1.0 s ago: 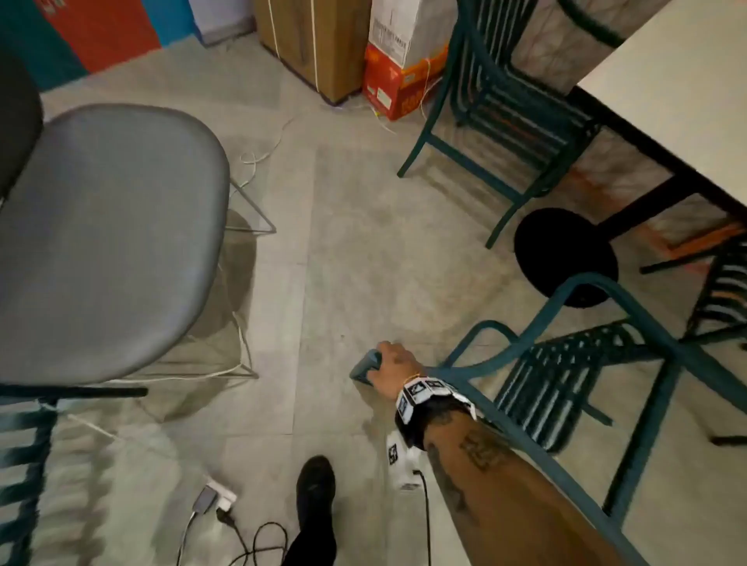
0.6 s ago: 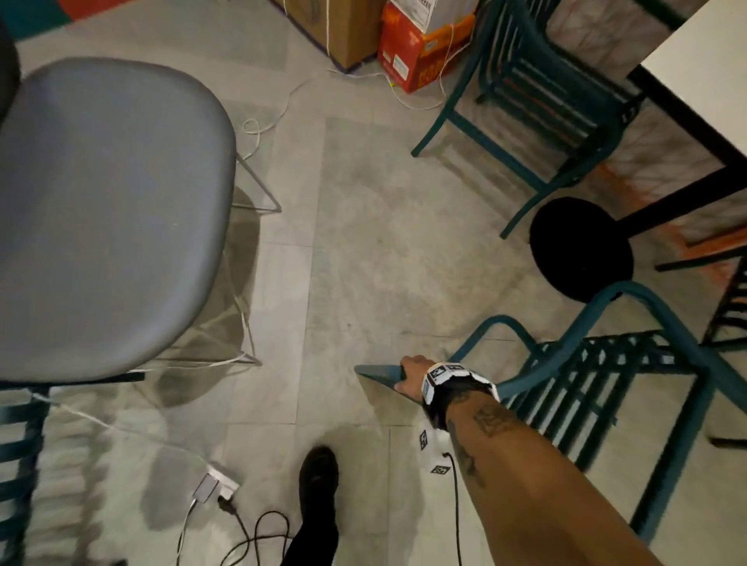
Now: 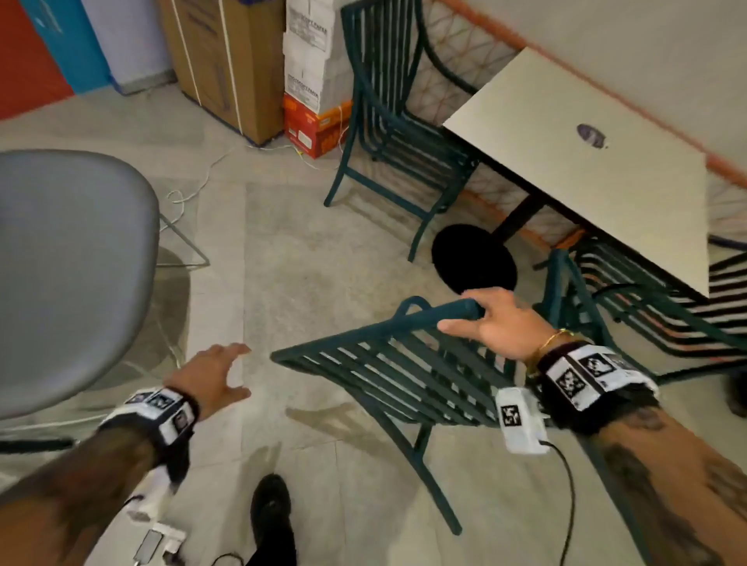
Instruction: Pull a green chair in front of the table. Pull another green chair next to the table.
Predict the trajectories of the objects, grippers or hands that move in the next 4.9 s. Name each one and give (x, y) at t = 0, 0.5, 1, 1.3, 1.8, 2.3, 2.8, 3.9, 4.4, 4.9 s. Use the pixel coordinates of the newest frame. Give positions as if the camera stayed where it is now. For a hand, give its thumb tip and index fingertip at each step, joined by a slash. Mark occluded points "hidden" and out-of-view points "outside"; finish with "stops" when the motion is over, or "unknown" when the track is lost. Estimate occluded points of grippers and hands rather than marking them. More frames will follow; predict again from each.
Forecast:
green slatted metal armchair: (438, 373) (615, 553) (545, 532) (518, 498) (532, 387) (538, 340) (539, 354) (413, 304) stops
left hand: (251, 395)/(247, 351) (445, 471)/(434, 449) (455, 507)/(443, 483) (402, 496)/(399, 477) (451, 376)/(444, 378) (469, 338)/(466, 341) (465, 355)/(463, 357) unknown
right hand: (439, 323)/(452, 328) outside outside outside (630, 495)/(619, 484) (631, 449)/(617, 437) (637, 470)/(619, 458) unknown

